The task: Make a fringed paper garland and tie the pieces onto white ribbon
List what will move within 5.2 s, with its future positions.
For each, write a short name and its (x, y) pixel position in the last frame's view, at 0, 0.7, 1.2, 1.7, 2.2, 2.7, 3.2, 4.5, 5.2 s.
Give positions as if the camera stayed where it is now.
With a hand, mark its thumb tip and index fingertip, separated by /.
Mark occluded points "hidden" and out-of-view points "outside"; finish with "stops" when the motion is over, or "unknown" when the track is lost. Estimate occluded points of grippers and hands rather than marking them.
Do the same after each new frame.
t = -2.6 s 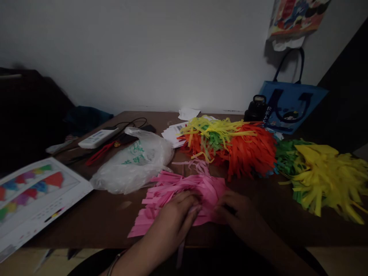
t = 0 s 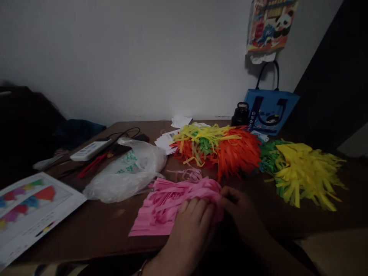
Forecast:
folded pink fringed paper stack: (170, 204) (188, 198) (199, 148) (209, 102) (278, 144) (278, 153) stops
pink fringed paper tassel: hidden hidden hidden (262, 215) (264, 209) (227, 224) (208, 202) (190, 214) (202, 210)
left hand: (212, 220)/(217, 210) (201, 206)/(207, 204) unknown
right hand: (218, 200)/(222, 206) (239, 189)/(237, 191) unknown

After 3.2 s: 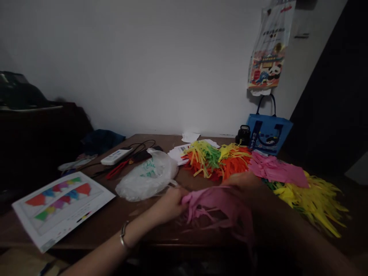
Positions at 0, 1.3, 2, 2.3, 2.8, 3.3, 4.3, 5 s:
pink fringed paper tassel: (216, 203) (200, 215) (209, 213) (209, 214) (209, 217) (210, 218) (209, 215) (206, 216)
left hand: (186, 204)/(187, 210) (148, 220)/(170, 204) (200, 229)/(206, 234) (198, 232)/(204, 236) (197, 229)/(203, 237) (197, 231)/(199, 236) (196, 225)/(198, 234) (198, 228)/(204, 233)
right hand: (225, 186)/(220, 194) (221, 221)/(211, 221) (222, 225)/(220, 232) (221, 227)/(221, 232) (223, 240)/(222, 228) (223, 242)/(223, 238) (219, 232)/(218, 235) (220, 225)/(213, 226)

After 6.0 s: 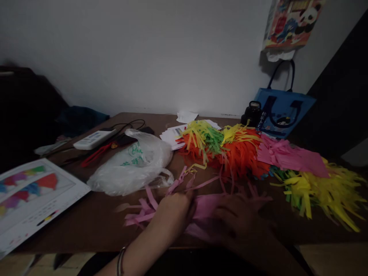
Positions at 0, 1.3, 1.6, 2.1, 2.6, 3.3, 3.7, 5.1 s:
pink fringed paper tassel: (206, 209) (198, 205) (208, 203) (210, 203) (207, 208) (207, 205) (209, 208) (203, 206)
left hand: (190, 201)/(193, 196) (178, 207)/(182, 206) (198, 216)/(204, 209) (199, 213)/(202, 212) (193, 217)/(197, 218) (191, 201)/(194, 195) (199, 214)/(202, 216) (195, 207)/(195, 202)
right hand: (215, 228)/(216, 216) (213, 215)/(217, 219) (218, 208)/(218, 219) (222, 209)/(216, 211) (226, 208)/(220, 213) (227, 200)/(226, 201) (220, 209)/(216, 213) (210, 206)/(213, 218)

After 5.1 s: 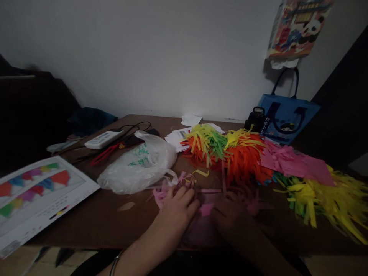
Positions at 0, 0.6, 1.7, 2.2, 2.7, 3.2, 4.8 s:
pink fringed paper tassel: (206, 209) (210, 219) (207, 217) (210, 220) (208, 218) (210, 217) (274, 239)
left hand: (198, 210)/(199, 204) (198, 222)/(197, 223) (202, 218)/(199, 221) (200, 218)/(199, 223) (195, 216)/(199, 211) (203, 213)/(201, 218) (205, 237)/(213, 233)
right hand: (214, 209)/(216, 221) (225, 216)/(221, 222) (212, 212)/(212, 222) (222, 212)/(219, 220) (224, 213)/(223, 217) (217, 213)/(215, 220) (275, 261)/(263, 245)

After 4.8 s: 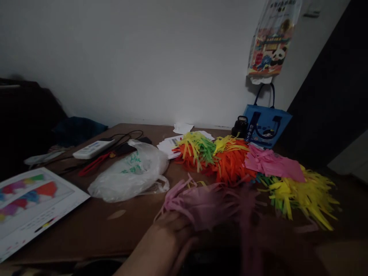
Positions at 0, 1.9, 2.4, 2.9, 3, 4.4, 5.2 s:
pink fringed paper tassel: (248, 226) hidden hidden (201, 249) (202, 250) (199, 263) (196, 266)
left hand: (194, 234)/(202, 231) (158, 161)/(156, 157) (152, 157)/(152, 156) (195, 254)/(195, 244) (194, 253)/(193, 247) (197, 265)/(197, 268) (187, 264)/(189, 272)

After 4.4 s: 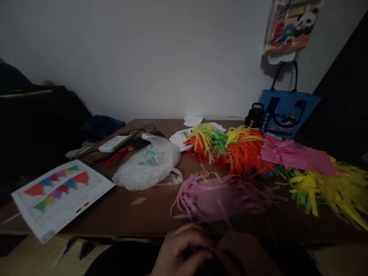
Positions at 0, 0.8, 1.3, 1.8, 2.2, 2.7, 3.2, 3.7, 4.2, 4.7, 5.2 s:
pink fringed paper tassel: (214, 250) (212, 252) (215, 135) (219, 133) stops
pink fringed paper sheet: (217, 198) (217, 198) (220, 197) (216, 199) (217, 206) (211, 210) (217, 207) (213, 203) (211, 203) (213, 212) (213, 209)
left hand: (213, 253)/(214, 256) (203, 251)/(206, 258) (185, 124)/(188, 123) (194, 208)/(201, 205) (200, 236)/(208, 208) (193, 201)/(191, 185) (202, 218)/(206, 226) (196, 196)/(199, 188) (202, 204)/(204, 191) (198, 219)/(200, 225) (196, 205)/(197, 208)
right hand: (220, 253)/(222, 260) (216, 253)/(219, 262) (247, 217)/(240, 206) (237, 213)/(227, 215) (236, 229)/(221, 221) (236, 231)/(221, 223) (239, 215)/(227, 215) (231, 192)/(227, 189) (223, 210)/(222, 220) (232, 212)/(227, 220) (235, 199)/(235, 205)

